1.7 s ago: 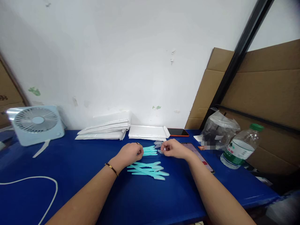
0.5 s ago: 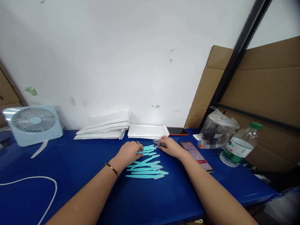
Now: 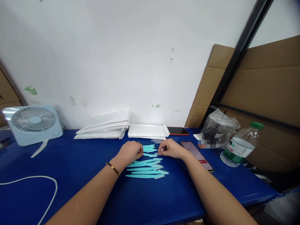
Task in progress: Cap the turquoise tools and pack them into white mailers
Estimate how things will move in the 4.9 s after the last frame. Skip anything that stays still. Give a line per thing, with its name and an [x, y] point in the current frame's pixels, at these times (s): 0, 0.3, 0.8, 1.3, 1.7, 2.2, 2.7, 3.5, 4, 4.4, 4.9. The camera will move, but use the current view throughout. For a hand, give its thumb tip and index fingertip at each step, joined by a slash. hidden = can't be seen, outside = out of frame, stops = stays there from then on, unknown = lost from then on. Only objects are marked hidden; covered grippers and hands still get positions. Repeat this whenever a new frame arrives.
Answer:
left hand: [142, 154]/[141, 154] [142, 154]/[141, 154] [146, 156]/[145, 157] [141, 151]/[140, 151] [139, 146]/[138, 147] [145, 155]/[142, 155] [140, 151]/[140, 153] [140, 148]/[139, 153] [144, 153]/[143, 156] [139, 147]/[140, 146] [140, 149]/[139, 148]
right hand: [161, 154]/[160, 153] [160, 155]/[160, 155] [160, 152]/[160, 152] [165, 145]/[164, 146] [162, 146]/[160, 146] [158, 151]/[156, 151] [160, 145]/[159, 144] [161, 151]/[160, 150] [156, 153]/[154, 155] [163, 143]/[161, 141] [164, 147]/[163, 147]

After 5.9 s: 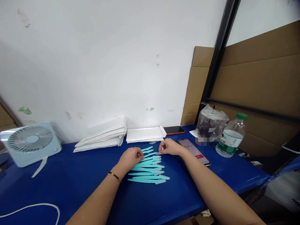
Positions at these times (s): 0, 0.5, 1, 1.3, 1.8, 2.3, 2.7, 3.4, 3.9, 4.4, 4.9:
bunch of turquoise tools: [148, 171] [148, 171] [148, 171] [148, 171] [148, 171] [148, 171] [148, 171] [148, 171] [148, 171] [153, 176] [153, 175]
left hand: [143, 157]/[142, 158] [143, 157]/[142, 159] [144, 156]/[144, 157] [142, 155]/[144, 154] [142, 152]/[140, 157] [143, 152]/[143, 156] [141, 151]/[143, 150] [141, 153]/[144, 152] [143, 158]/[141, 145] [150, 178]/[151, 169] [149, 175]/[149, 170]
right hand: [160, 154]/[161, 153] [158, 155]/[159, 154] [155, 148]/[153, 148] [160, 146]/[158, 146] [160, 151]/[159, 149] [154, 153]/[153, 152] [164, 145]/[159, 143] [157, 146]/[155, 146] [151, 154]/[148, 146] [160, 180]/[150, 168] [161, 170]/[155, 165]

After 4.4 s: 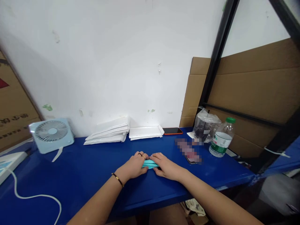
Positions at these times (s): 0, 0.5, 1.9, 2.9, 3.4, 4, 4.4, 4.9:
white bubble mailer: [146, 132] [146, 132] [146, 132] [149, 131] [152, 149] [154, 158] [156, 156] [152, 141]
bunch of turquoise tools: [150, 164] [150, 162] [152, 156] [182, 147] [187, 147] [185, 154] [179, 153] [161, 135]
left hand: [147, 168]/[149, 162] [147, 167]/[147, 162] [146, 150]/[146, 151] [141, 138]/[141, 133] [143, 160]/[144, 152] [156, 168]/[159, 147] [158, 164]/[162, 145] [156, 148]/[155, 137]
right hand: [156, 170]/[148, 160] [157, 163]/[153, 159] [150, 168]/[149, 164] [178, 155]/[182, 155] [183, 157]/[188, 157] [192, 163]/[191, 160] [188, 154]/[181, 150] [164, 142]/[152, 130]

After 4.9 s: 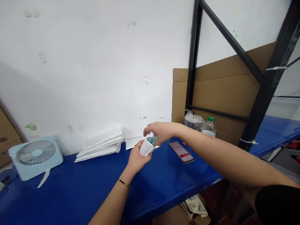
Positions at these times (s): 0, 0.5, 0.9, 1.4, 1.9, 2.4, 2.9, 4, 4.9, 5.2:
white bubble mailer: [146, 148] [139, 147] [146, 180] [147, 184] [142, 140] [140, 140] [142, 139] stops
white bubble mailer: [102, 139] [102, 139] [102, 139] [102, 139] [102, 139] [102, 139] [104, 136] [116, 145] [95, 161] [106, 163]
bunch of turquoise tools: hidden hidden hidden hidden hidden hidden hidden [149, 174] [143, 164] [144, 164]
left hand: [151, 153]/[149, 142] [140, 141]/[141, 136] [146, 214]/[150, 192] [147, 220]/[154, 215] [128, 187]/[130, 175] [122, 193]/[125, 190] unknown
right hand: [157, 146]/[145, 136] [147, 134]/[146, 133] [162, 208]/[162, 207] [161, 213]/[160, 210] [150, 127]/[152, 129] [148, 134]/[150, 135] [118, 126]/[120, 126] [149, 159]/[144, 159] [149, 151]/[151, 156] [147, 154]/[148, 151]

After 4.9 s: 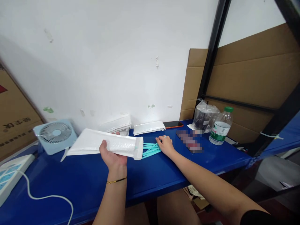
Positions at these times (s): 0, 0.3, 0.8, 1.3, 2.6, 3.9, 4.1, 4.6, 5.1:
white bubble mailer: [107, 143] [116, 145] [117, 142] hidden [99, 163] stops
left hand: [107, 140]/[111, 134] [110, 141]/[113, 136] [117, 141]/[122, 134] unknown
right hand: [156, 138]/[158, 142] [154, 140]/[155, 138] [141, 150]/[142, 147] [162, 148]/[164, 146] [160, 143]/[160, 142] [157, 146]/[157, 146] [158, 144]/[159, 144] [160, 151]/[161, 149] [158, 143]/[159, 143]

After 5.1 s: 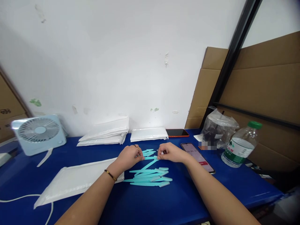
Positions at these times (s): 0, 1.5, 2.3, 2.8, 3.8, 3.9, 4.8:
turquoise eyebrow razor: hidden hidden hidden [154, 176] [154, 176] [154, 176] [147, 160]
left hand: [144, 158]/[141, 159] [142, 157]/[139, 156] [142, 159]/[141, 156] [145, 177]/[145, 178] [145, 165]/[143, 165] [145, 162]/[143, 160] [143, 157]/[141, 159]
right hand: [159, 158]/[160, 157] [161, 156]/[162, 155] [164, 153]/[164, 152] [159, 171]/[158, 167] [165, 163]/[165, 161] [166, 156]/[167, 155] [161, 157]/[163, 159]

